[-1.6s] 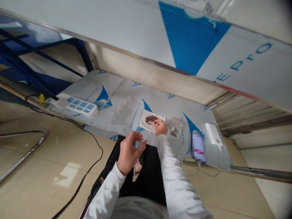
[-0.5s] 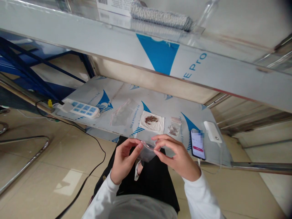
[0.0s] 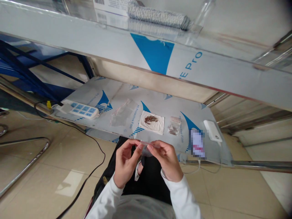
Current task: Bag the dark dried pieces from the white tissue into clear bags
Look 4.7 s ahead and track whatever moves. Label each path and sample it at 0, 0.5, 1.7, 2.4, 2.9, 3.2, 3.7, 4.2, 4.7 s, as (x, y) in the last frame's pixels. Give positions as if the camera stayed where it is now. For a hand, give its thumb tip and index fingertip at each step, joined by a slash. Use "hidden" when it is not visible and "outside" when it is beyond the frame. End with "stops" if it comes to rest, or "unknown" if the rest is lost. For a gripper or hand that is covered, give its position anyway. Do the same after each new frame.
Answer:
small clear zip bag: (145, 150) (148, 151) (152, 154) (174, 125) stops
small clear zip bag: hidden hidden hidden hidden hidden (117, 116) (119, 114) (149, 139) (149, 145)
left hand: (141, 147)/(142, 146) (144, 144)/(144, 144) (156, 148)/(155, 149) (145, 138)/(147, 139) (120, 120)/(116, 118) (120, 116)/(118, 115) (122, 112)/(120, 112) (153, 143)/(152, 137) (150, 143)/(150, 143)
right hand: (149, 147)/(147, 147) (152, 146)/(150, 148) (158, 150)/(155, 149) (177, 121)/(178, 121) (182, 130)/(187, 128) (170, 156)/(171, 150) (169, 157)/(169, 152) (152, 135)/(150, 133) (154, 143)/(149, 138)

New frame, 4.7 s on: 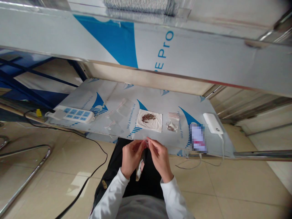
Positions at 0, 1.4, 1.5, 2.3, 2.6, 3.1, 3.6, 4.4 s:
small clear zip bag: (146, 145) (142, 148) (142, 148) (141, 154) (145, 155) (133, 148) (132, 147) (136, 151)
left hand: (145, 143)/(147, 143) (138, 141)/(137, 143) (138, 141)/(137, 143) (150, 169)/(141, 133) (151, 164)/(151, 147) (141, 150)/(137, 147) (139, 148)/(135, 143) (142, 155)/(139, 142)
right hand: (150, 143)/(145, 138) (149, 150)/(149, 149) (151, 147)/(147, 146) (147, 162)/(144, 150) (146, 160)/(145, 154) (146, 129)/(144, 127) (146, 122)/(145, 123) (139, 147)/(134, 149)

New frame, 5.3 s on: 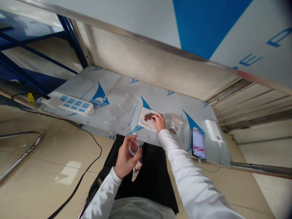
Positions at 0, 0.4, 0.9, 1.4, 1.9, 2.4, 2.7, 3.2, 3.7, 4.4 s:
small clear zip bag: (133, 147) (133, 146) (138, 144) (137, 147) (132, 146) (133, 145) (134, 147) (134, 147) (140, 156) (150, 166)
left hand: (140, 149)/(136, 138) (140, 148)/(137, 138) (146, 147)/(142, 137) (146, 149)/(140, 140) (139, 147)/(134, 140) (140, 146)/(135, 140) (141, 147)/(136, 140) (141, 147)/(137, 140) (148, 161)/(143, 143) (147, 159)/(146, 158)
right hand: (152, 118)/(150, 118) (155, 119)/(154, 119) (144, 146)/(143, 145) (145, 148)/(143, 146) (158, 120)/(156, 120) (155, 116)/(154, 115) (155, 116)/(154, 116) (148, 131)/(146, 127) (146, 162)/(142, 160) (155, 164)/(149, 161)

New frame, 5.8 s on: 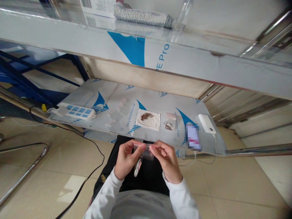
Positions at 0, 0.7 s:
small clear zip bag: (145, 151) (153, 149)
left hand: (145, 147)/(145, 148) (151, 143)/(155, 147)
right hand: (151, 148)/(152, 150) (157, 146)/(157, 149)

